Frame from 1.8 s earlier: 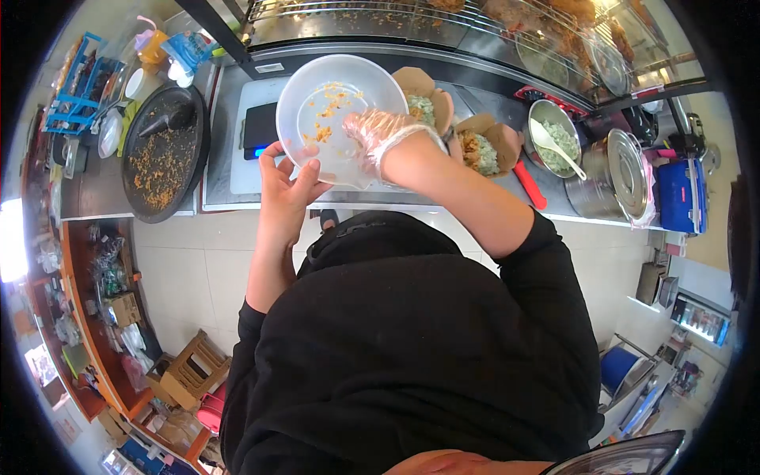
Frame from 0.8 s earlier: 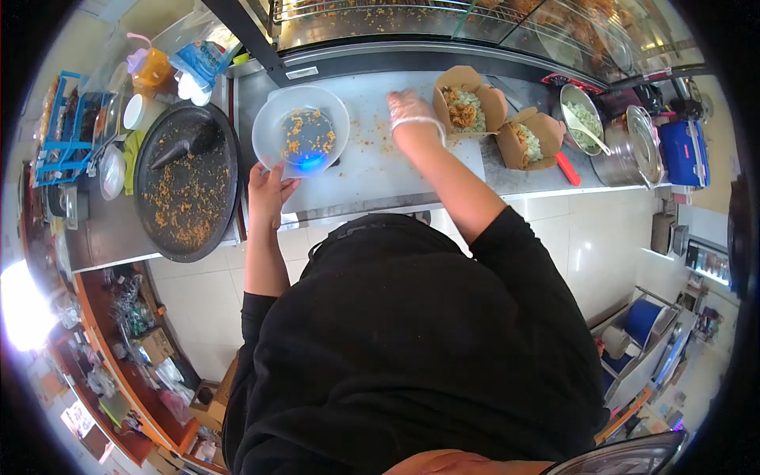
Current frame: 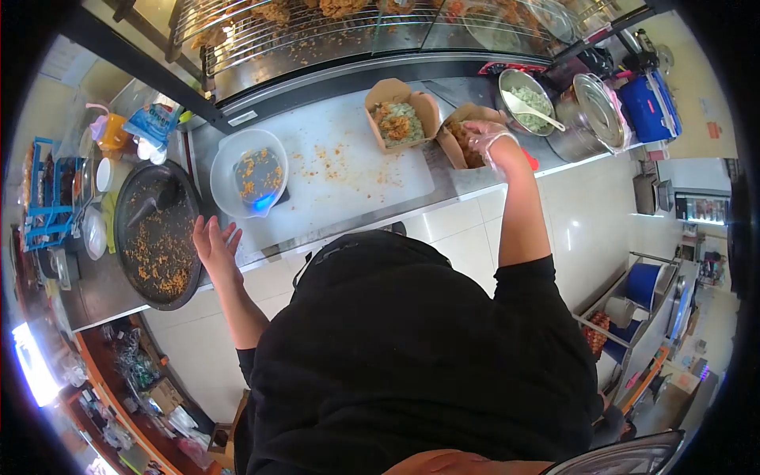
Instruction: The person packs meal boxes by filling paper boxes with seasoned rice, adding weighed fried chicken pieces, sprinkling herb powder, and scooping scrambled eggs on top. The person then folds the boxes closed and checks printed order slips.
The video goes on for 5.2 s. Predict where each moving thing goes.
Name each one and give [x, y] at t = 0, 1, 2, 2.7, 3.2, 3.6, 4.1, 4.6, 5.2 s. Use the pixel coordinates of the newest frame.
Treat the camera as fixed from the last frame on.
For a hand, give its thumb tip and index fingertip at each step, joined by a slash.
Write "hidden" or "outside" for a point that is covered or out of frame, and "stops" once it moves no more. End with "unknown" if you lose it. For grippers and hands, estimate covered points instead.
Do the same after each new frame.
handful of fried chicken pieces: hidden hidden hidden [394, 100] [395, 115] [394, 129] stops
left hand: [212, 222]/[202, 218] [182, 280]/[173, 274] [185, 287]/[177, 277] [209, 264]/[200, 254] [229, 245]/[218, 234] [235, 247]/[223, 236] [230, 252]/[219, 242] [210, 271]/[200, 260] [197, 280]/[188, 271]

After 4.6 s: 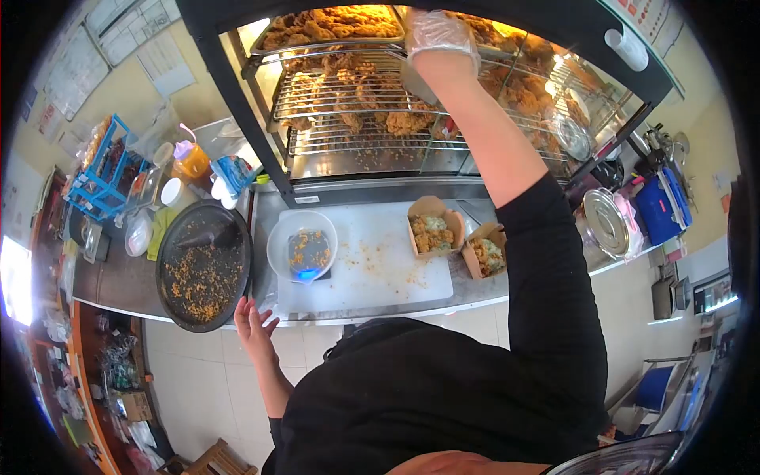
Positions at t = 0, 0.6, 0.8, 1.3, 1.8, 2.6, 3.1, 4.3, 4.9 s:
left hand: [252, 309]/[244, 298] [236, 312]/[229, 303] [239, 307]/[232, 296] [241, 313]/[234, 303] [237, 313]/[231, 304] [237, 312]/[231, 302] [237, 313]/[231, 303] [297, 285]/[290, 271] [437, 270]/[394, 241]
right hand: [417, 34]/[418, 18] [400, 33]/[403, 21] [422, 31]/[418, 15] [401, 22]/outside [413, 18]/outside [426, 39]/[431, 27] [428, 42]/[435, 30] [461, 243]/[454, 233] [415, 237]/[414, 218]

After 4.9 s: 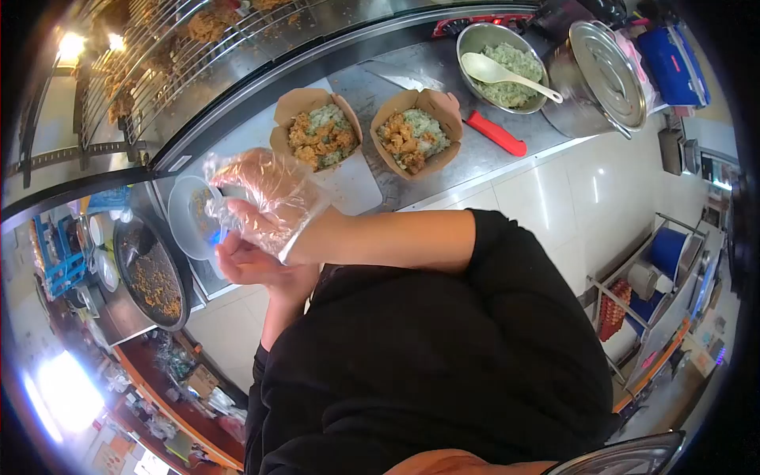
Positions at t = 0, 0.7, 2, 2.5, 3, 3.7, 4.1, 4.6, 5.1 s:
handful of fried chicken pieces: hidden hidden hidden hidden [35, 228] [407, 144] [399, 142] stops
left hand: [301, 229]/[211, 239] [284, 233]/[232, 236] [181, 332]/[157, 335] [178, 321]/[151, 323] [186, 309]/[157, 308] [245, 269]/[209, 262] [275, 256]/[234, 251] [307, 245]/[247, 264] [196, 186]/[136, 209]
right hand: [238, 213]/[225, 187] [209, 258]/[155, 192] unknown

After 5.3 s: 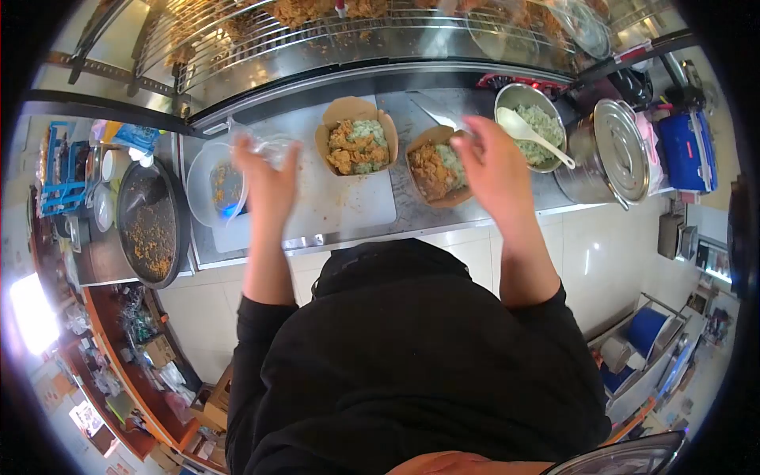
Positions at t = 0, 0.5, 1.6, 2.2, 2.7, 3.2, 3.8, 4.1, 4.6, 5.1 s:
brown paper meal box: [356, 139] [358, 138] [145, 356] [104, 273] [94, 256] stops
brown paper meal box: [439, 166] [438, 163] [135, 316] [106, 259] [98, 256] stops
round green lid: hidden hidden [113, 408] [113, 408] [113, 408] [113, 408] [113, 408] [115, 409] [125, 419] [96, 369]
left hand: [299, 147]/[239, 135] [351, 183]/[347, 179] [158, 366]/[160, 358] [111, 285]/[115, 282] [92, 283]/[96, 278] [92, 321]/[94, 320] [108, 390]/[109, 389] [117, 415]/[125, 416] [119, 419]/[119, 417] [98, 389]/[100, 390]
right hand: [465, 135]/[469, 129] [467, 172]/[470, 175] [145, 308]/[149, 303] [117, 252]/[121, 247] [91, 242]/[90, 226] [72, 307]/[71, 304] [84, 353]/[84, 354] [91, 357]/[91, 358] [93, 355]/[92, 357] [87, 361]/[90, 360]

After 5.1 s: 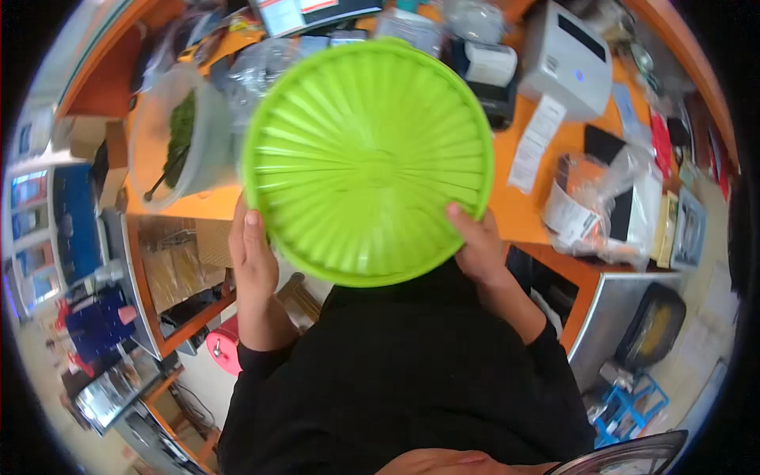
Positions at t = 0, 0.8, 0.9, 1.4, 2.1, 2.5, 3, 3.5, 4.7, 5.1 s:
round green lid: [369, 163] [417, 190] [231, 109] stops
clear tub of green herb powder: [180, 139] [183, 131] [181, 135] [132, 213] [457, 431] outside [502, 472] [502, 473] [506, 462] [505, 473]
black long-handled spoon: [164, 176] [169, 162] [163, 161] [110, 282] outside outside outside outside outside outside
left hand: [247, 220]/[236, 186] [147, 189]/[151, 191] [138, 186]/[141, 187] [83, 321]/[81, 301] outside outside outside outside outside outside
right hand: [449, 206]/[439, 184] [484, 218]/[508, 204] [495, 218]/[521, 204] [513, 257]/[533, 238] outside outside outside outside outside outside

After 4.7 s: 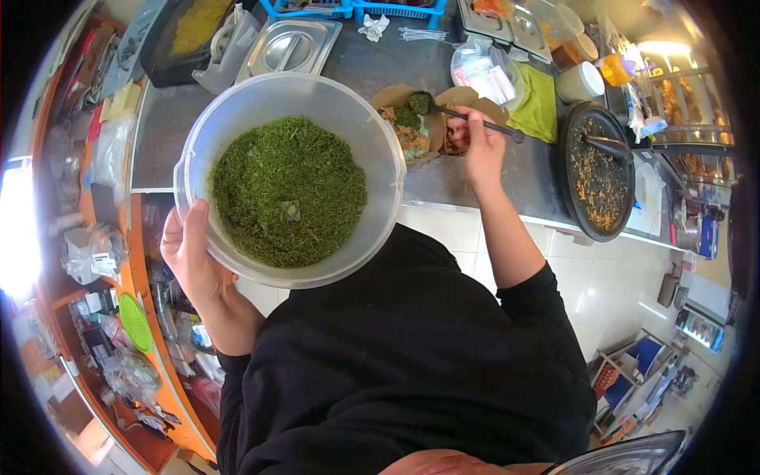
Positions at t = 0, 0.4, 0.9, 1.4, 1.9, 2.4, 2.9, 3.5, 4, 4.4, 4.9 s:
round green lid: [135, 322] [135, 322] [135, 322] [135, 322] [135, 322] [135, 322] [135, 322] [135, 322] [135, 322] [195, 179] [188, 297]
clear tub of green herb powder: [290, 179] [286, 182] [279, 185] [287, 186] [291, 181] [300, 174] [299, 177] [192, 268] [218, 243] [211, 262] [199, 357]
black long-handled spoon: [463, 116] [382, 152] [354, 176] [353, 193] [409, 150] [516, 121] [521, 126] [230, 263] [231, 198] [212, 223] hidden
left hand: [197, 202]/[200, 196] [211, 188]/[209, 214] [208, 191]/[206, 220] [214, 193]/[213, 226] [207, 194]/[211, 216] [204, 197]/[212, 193] [201, 203]/[210, 202] [158, 310]/[164, 319] [205, 319]/[206, 321] [220, 323]/[224, 323] [204, 403]/[209, 403]
right hand: [475, 113]/[456, 110] [376, 145]/[361, 162] [347, 166]/[340, 189] [334, 201]/[334, 220] [423, 127]/[399, 148] [539, 121]/[521, 118] [532, 125]/[517, 122] [266, 207]/[225, 211] [263, 110]/[254, 112] [225, 169]/[210, 173] [169, 275]/[160, 289]

